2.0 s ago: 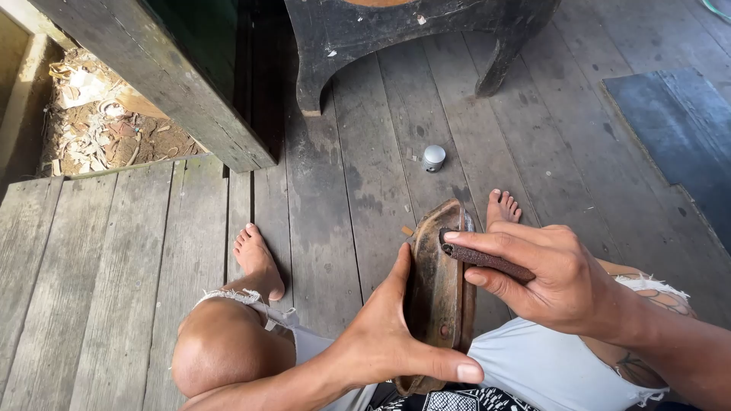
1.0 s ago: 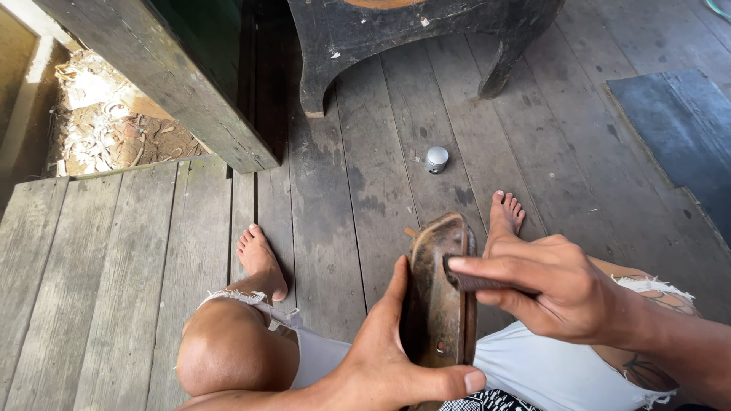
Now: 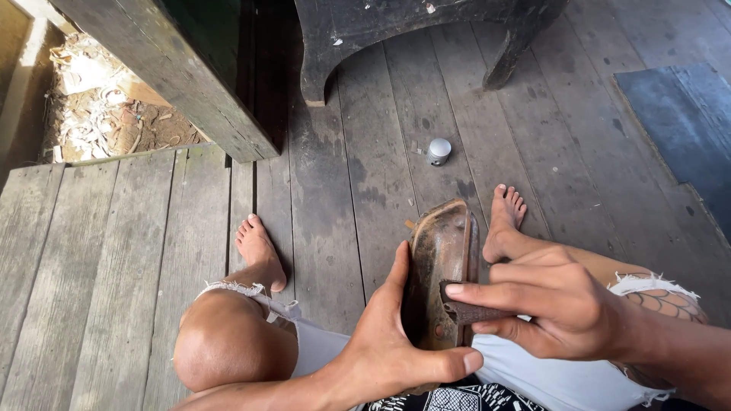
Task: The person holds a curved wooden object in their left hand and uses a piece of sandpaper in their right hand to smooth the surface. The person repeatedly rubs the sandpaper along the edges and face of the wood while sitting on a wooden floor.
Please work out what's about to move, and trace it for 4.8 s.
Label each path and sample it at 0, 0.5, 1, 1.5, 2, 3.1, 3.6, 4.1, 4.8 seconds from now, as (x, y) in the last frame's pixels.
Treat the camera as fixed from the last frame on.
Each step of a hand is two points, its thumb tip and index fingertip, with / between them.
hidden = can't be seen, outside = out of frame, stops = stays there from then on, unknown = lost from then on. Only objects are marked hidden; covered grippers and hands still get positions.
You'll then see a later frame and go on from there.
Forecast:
folded dark brown sandpaper: (473, 312) (469, 324) (474, 320) (475, 322) (478, 319) (485, 279) (491, 274) (489, 274) (486, 303)
left hand: (466, 362)/(406, 247) (466, 361)/(404, 246) (467, 367)/(406, 241) (469, 371)/(404, 242) (467, 373)/(400, 241) (458, 373)/(432, 255) (459, 373)/(447, 256) (458, 372)/(440, 255) (464, 379)/(426, 248)
right hand: (472, 328)/(458, 289) (473, 334)/(453, 304) (473, 331)/(455, 299) (475, 331)/(456, 297) (478, 328)/(460, 294) (490, 301)/(474, 266) (490, 293)/(472, 258) (485, 295)/(470, 256) (483, 314)/(465, 284)

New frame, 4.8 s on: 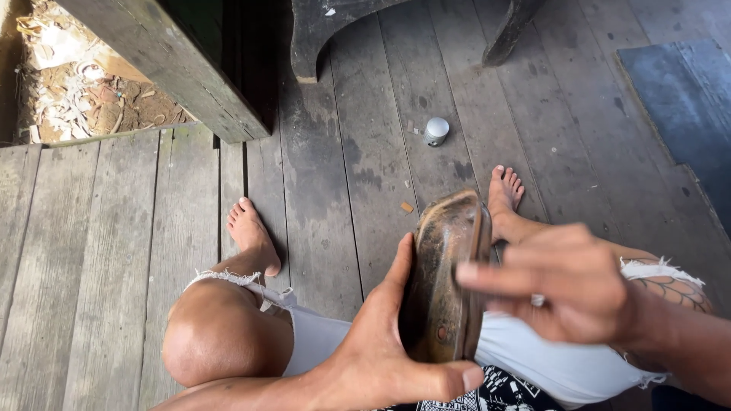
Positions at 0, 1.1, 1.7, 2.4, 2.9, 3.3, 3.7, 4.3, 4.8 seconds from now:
folded dark brown sandpaper: (487, 295) (487, 268) (482, 331) (482, 325) (479, 314) (485, 258) (488, 286) (480, 272) (483, 293)
left hand: (465, 374)/(424, 236) (464, 373)/(419, 237) (467, 384)/(418, 239) (466, 374)/(420, 241) (462, 370)/(433, 241) (459, 360)/(441, 255) (461, 371)/(416, 248) (454, 357)/(445, 253) (456, 368)/(422, 246)
right hand: (483, 305)/(465, 275) (482, 285)/(472, 249) (486, 344)/(466, 304) (481, 334)/(461, 298) (480, 328)/(459, 287) (479, 276)/(467, 239) (489, 295)/(473, 261) (480, 290)/(469, 249) (482, 303)/(467, 263)

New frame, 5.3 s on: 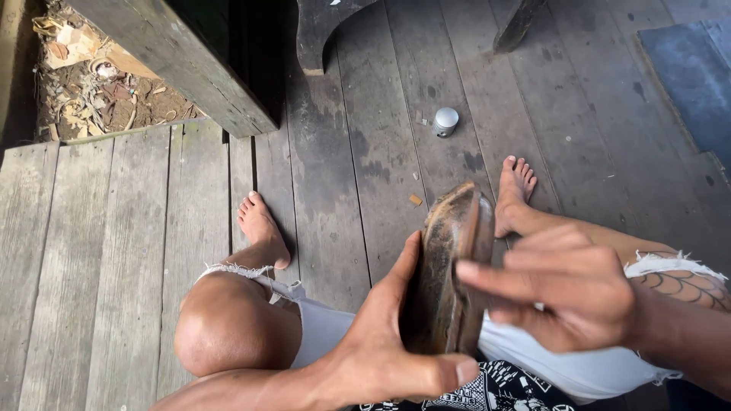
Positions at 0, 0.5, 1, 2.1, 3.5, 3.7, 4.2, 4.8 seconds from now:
rusty brown curved casing: (449, 280) (451, 277) (451, 279) (446, 278) (450, 288) (444, 283) (451, 289) (460, 292)
folded dark brown sandpaper: (487, 298) (497, 286) (498, 298) (486, 306) (488, 293) (480, 253) (528, 183) (512, 180)
left hand: (457, 366)/(438, 235) (460, 376)/(430, 227) (462, 375)/(422, 229) (460, 361)/(422, 236) (469, 378)/(417, 248) (464, 358)/(452, 255) (451, 377)/(412, 242) (456, 324)/(421, 247)
right hand: (487, 312)/(462, 269) (499, 309)/(475, 255) (494, 305)/(473, 269) (489, 320)/(464, 279) (492, 309)/(464, 270) (485, 266)/(461, 235) (521, 201)/(501, 164) (504, 199)/(484, 162)

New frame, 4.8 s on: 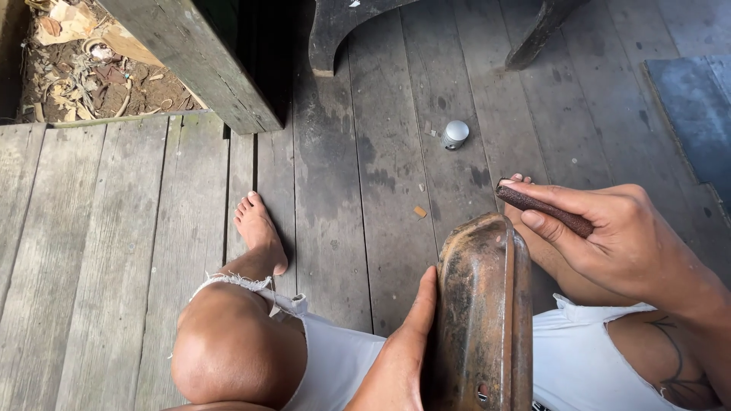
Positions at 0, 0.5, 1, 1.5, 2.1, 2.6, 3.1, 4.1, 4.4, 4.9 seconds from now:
folded dark brown sandpaper: (544, 209) (576, 250) (551, 192) (585, 257) (548, 366) (593, 186) (558, 340) (544, 297) (546, 345) (523, 338)
left hand: (476, 357)/(438, 269) (477, 401)/(430, 265) outside/(437, 271) outside/(433, 262) outside/(433, 258) outside/(447, 266) outside/(437, 247) outside/(445, 257) outside/(439, 254) outside/(440, 260)
right hand: (533, 228)/(514, 187) (557, 268)/(545, 221) (543, 207)/(522, 169) (563, 273)/(556, 224) (552, 374)/(523, 336) (578, 199)/(566, 163) (555, 350)/(532, 309) (536, 308)/(526, 272) (533, 346)/(519, 312) (512, 339)/(502, 306)

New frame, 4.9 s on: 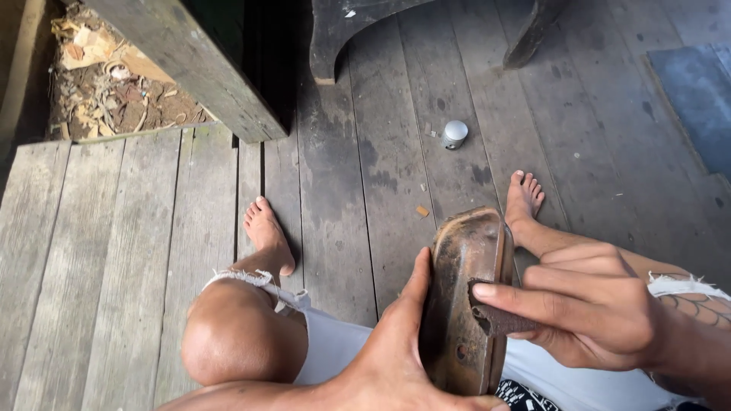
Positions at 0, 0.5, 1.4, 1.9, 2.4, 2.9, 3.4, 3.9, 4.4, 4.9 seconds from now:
folded dark brown sandpaper: (503, 319) (494, 284) (497, 291) (491, 253) (491, 362) (493, 275) (510, 253) (501, 282) (491, 330) (500, 293)
left hand: outside/(424, 249) (482, 392)/(428, 251) (473, 407)/(422, 263) (468, 385)/(422, 265) outside/(427, 253) (473, 385)/(460, 268) (481, 391)/(453, 264) (481, 395)/(434, 255) (484, 402)/(420, 250) (483, 396)/(424, 250)
right hand: (494, 321)/(482, 289) (492, 296)/(475, 258) (496, 306)/(481, 264) (493, 274)/(478, 232) (488, 365)/(466, 325) (497, 294)/(477, 253) (505, 270)/(485, 229) (499, 297)/(484, 253) (501, 341)/(474, 297) (507, 309)/(482, 267)

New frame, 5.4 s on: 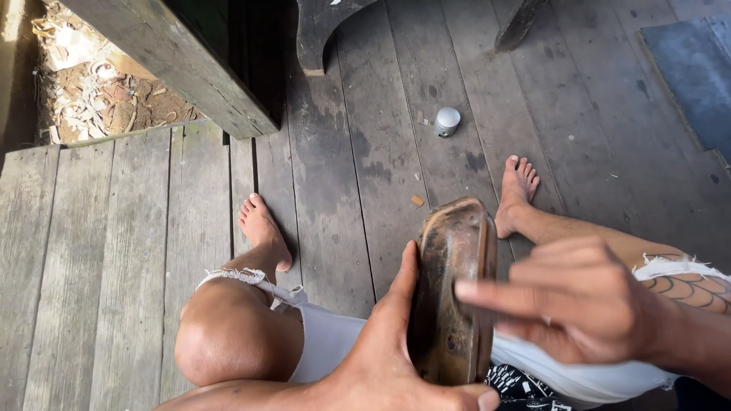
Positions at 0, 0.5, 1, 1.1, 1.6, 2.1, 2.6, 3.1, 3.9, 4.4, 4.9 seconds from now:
rusty brown curved casing: (451, 295) (448, 293) (449, 289) (450, 298) (446, 288) (438, 286) (442, 288) (448, 288) stops
folded dark brown sandpaper: (485, 313) (498, 351) (502, 286) (496, 337) (487, 312) (488, 277) (481, 318) (487, 317) (490, 324) (486, 321) (490, 291)
left hand: (481, 404)/(412, 245) outside/(411, 242) (473, 400)/(415, 241) outside/(408, 245) (472, 398)/(413, 240) (463, 381)/(415, 242) (467, 385)/(413, 245) (470, 394)/(413, 241) (476, 396)/(411, 240) (475, 397)/(411, 241) (477, 383)/(410, 244)
right hand: (496, 324)/(467, 289) (502, 356)/(477, 319) (495, 295)/(483, 259) (494, 343)/(477, 306) (493, 309)/(468, 290) (489, 287)/(473, 254) (487, 321)/(462, 294) (489, 320)/(468, 293) (491, 333)/(471, 297) (487, 330)/(466, 293) (490, 301)/(469, 265)

